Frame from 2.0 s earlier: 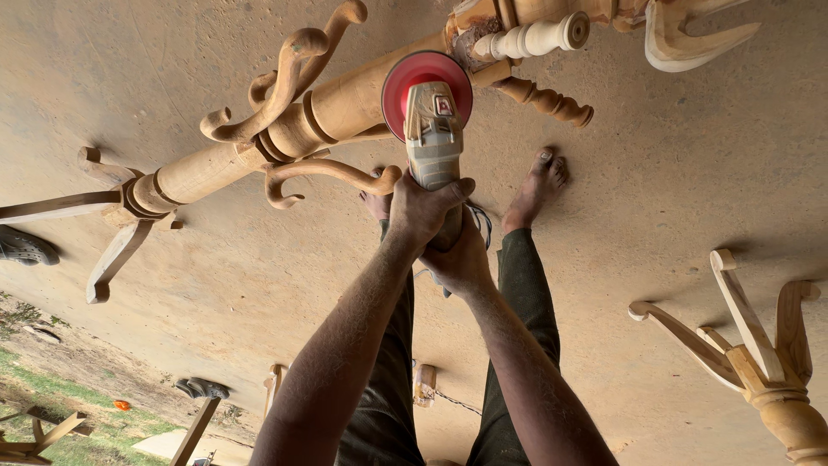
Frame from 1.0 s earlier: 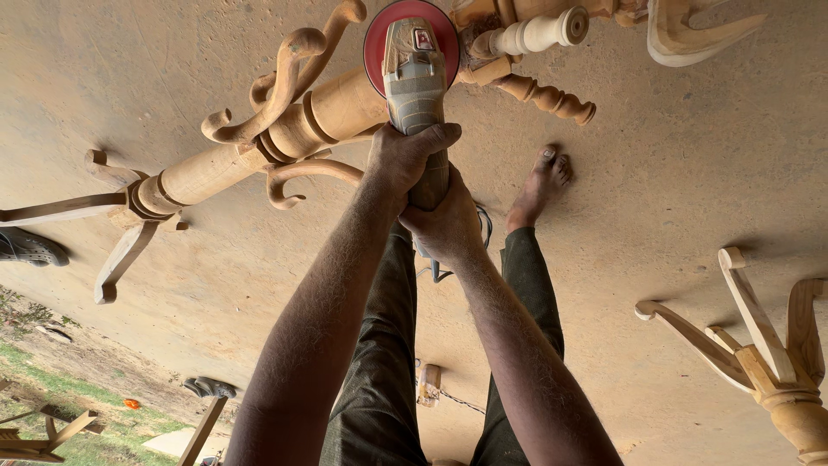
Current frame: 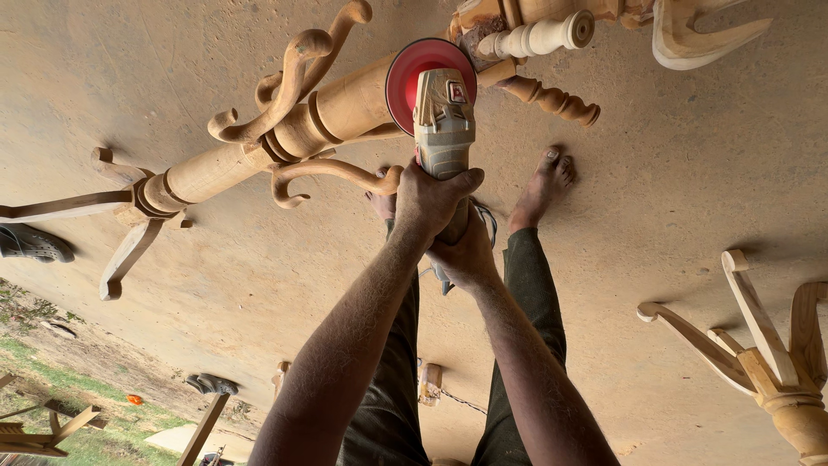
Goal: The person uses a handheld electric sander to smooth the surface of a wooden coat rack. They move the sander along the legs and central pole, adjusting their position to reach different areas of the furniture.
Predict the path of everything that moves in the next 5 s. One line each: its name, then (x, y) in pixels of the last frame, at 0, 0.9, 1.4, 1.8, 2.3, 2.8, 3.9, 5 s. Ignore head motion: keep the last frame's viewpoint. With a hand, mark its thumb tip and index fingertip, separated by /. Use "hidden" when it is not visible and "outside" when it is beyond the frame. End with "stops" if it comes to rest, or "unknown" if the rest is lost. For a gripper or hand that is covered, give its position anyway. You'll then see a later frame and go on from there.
electric sander with red disc: (441, 132) (418, 92) (422, 88) (436, 118) (456, 155) (412, 102) (420, 94) (448, 163)
left hand: (480, 177)/(453, 163) (460, 136)/(439, 130) (462, 134)/(442, 132) (475, 165)/(449, 155) (489, 197)/(457, 184) (454, 147)/(433, 143) (459, 138)/(442, 138) (483, 203)/(459, 189)
right hand: (414, 239)/(438, 202) (392, 209)/(428, 165) (394, 208)/(427, 167) (409, 230)/(433, 191) (432, 255)/(449, 218) (388, 220)/(428, 175) (390, 212)/(419, 178) (414, 258)/(437, 219)

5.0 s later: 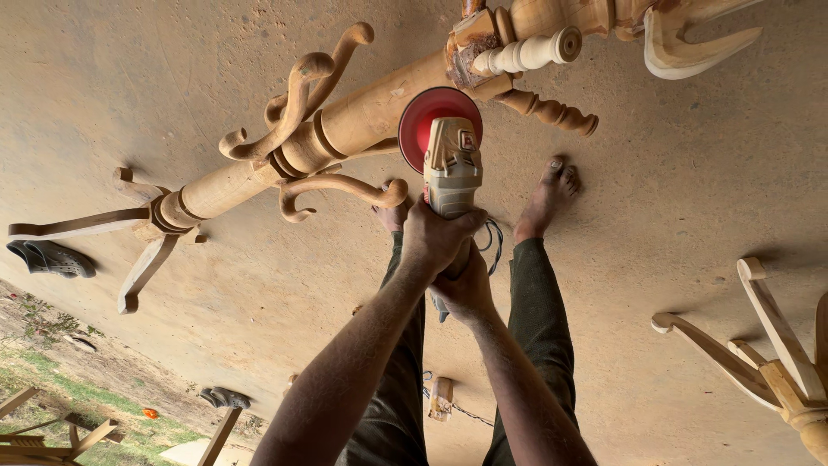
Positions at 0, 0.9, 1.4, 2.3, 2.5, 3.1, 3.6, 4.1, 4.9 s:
electric sander with red disc: (450, 175) (411, 92) (435, 132) (421, 154) (410, 125) (441, 159) (438, 165) (514, 214) (629, 133)
left hand: (485, 214)/(461, 201) (447, 130)/(433, 136) (470, 176)/(441, 170) (457, 197)/(438, 182) (445, 166)/(434, 159) (476, 201)/(456, 187) (475, 204)/(456, 189) (546, 271)/(521, 242) (690, 176)/(647, 172)
right hand: (418, 269)/(440, 230) (386, 210)/(417, 177) (398, 241)/(423, 201) (395, 257)/(439, 207) (390, 234)/(434, 184) (411, 255)/(450, 210) (412, 260)/(452, 217) (463, 307)/(505, 267) (577, 269)/(628, 211)

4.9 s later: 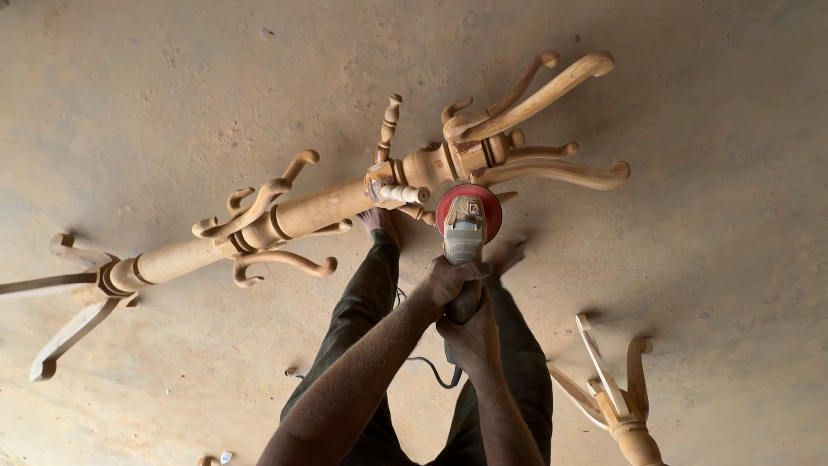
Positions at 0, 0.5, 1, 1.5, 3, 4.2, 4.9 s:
electric sander with red disc: (464, 241) (490, 222) (493, 217) (516, 211) (474, 223) (474, 228) (486, 234)
left hand: (490, 267)/(479, 262) (520, 239)/(509, 243) (529, 227)/(514, 244) (554, 218)/(539, 233) (507, 234)/(496, 248) (509, 240)/(499, 250) (521, 257)/(503, 261)
right hand: (437, 320)/(469, 285) (481, 302)/(501, 265) (497, 299)/(513, 259) (516, 292)/(534, 264) (486, 307)/(502, 271) (485, 311)/(506, 266) (472, 321)/(504, 275)

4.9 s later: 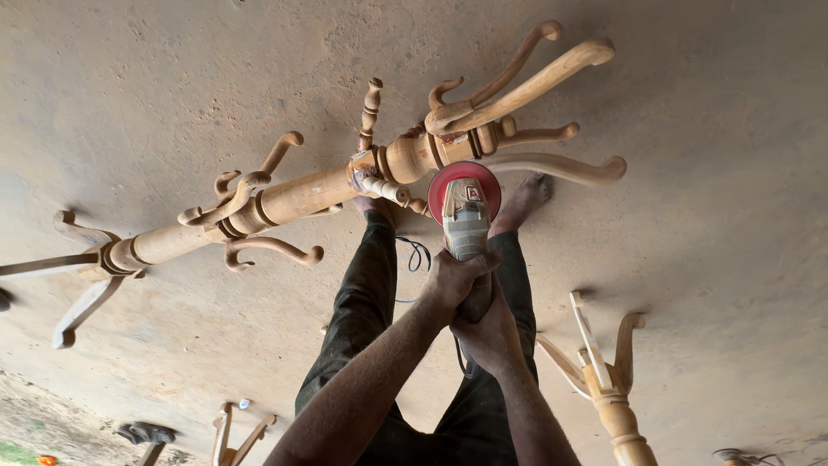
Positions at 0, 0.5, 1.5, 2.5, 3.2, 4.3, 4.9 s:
electric sander with red disc: (466, 229) (391, 257) (362, 144) (370, 132) (378, 132) (376, 133) (384, 128)
left hand: (496, 257)/(483, 254) (413, 320)/(403, 283) (345, 183)/(348, 125) (344, 168)/(344, 114) (354, 169)/(355, 114) (351, 172)/(350, 122) (360, 167)/(362, 114)
right hand: (446, 318)/(484, 270) (335, 366)/(391, 303) (258, 311)/(267, 285) (242, 291)/(257, 257) (245, 292)/(260, 258) (248, 294)/(265, 260) (250, 293)/(267, 259)

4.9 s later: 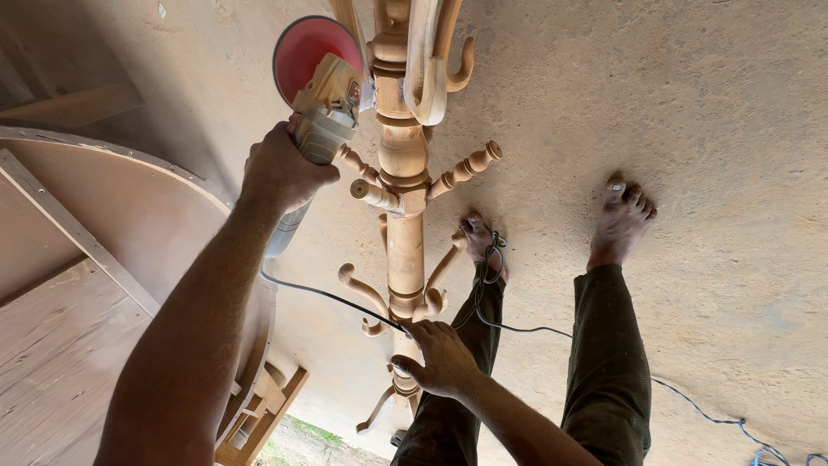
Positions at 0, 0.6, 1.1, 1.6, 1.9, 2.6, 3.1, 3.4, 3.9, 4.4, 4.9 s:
electric sander with red disc: (320, 131) (322, 147) (329, 137) (330, 151) (332, 163) (329, 149) (315, 139) (329, 136) (329, 155) stops
left hand: (334, 180)/(302, 143) (334, 195)/(303, 164) (342, 187)/(311, 153) (342, 199)/(311, 168) (340, 212)/(308, 176) (339, 200)/(311, 167) (331, 190)/(301, 158) (344, 188)/(313, 155) (340, 205)/(309, 173) stops

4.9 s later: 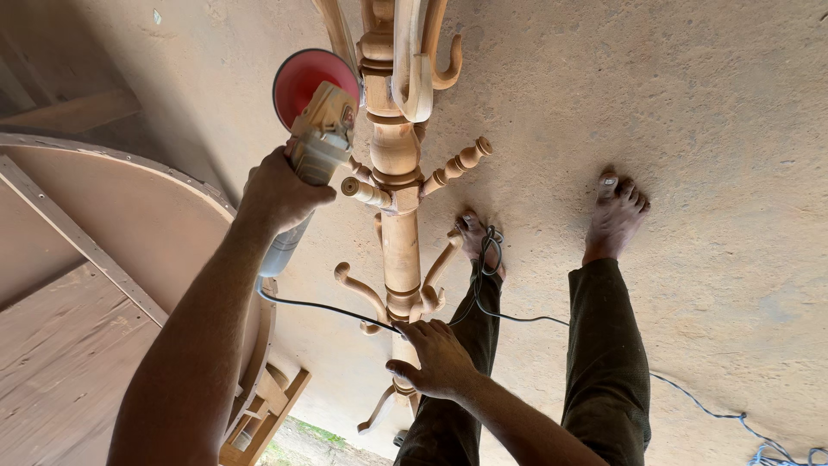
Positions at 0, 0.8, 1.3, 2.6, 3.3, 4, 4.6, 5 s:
electric sander with red disc: (316, 150) (320, 130) (320, 162) (284, 182) (406, 319) (525, 376) (448, 405) (444, 406)
left hand: (328, 201)/(305, 174) (337, 183)/(307, 152) (331, 209)/(302, 177) (302, 222)/(274, 195) (449, 378)/(439, 345) outside/(530, 394) outside/(459, 420) outside/(450, 424)
right hand: (385, 368)/(398, 322) (385, 366)/(400, 319) (384, 368)/(396, 320) (378, 374)/(387, 325) (432, 460)/(454, 361) outside/(562, 403) outside/(509, 432) outside/(506, 431)

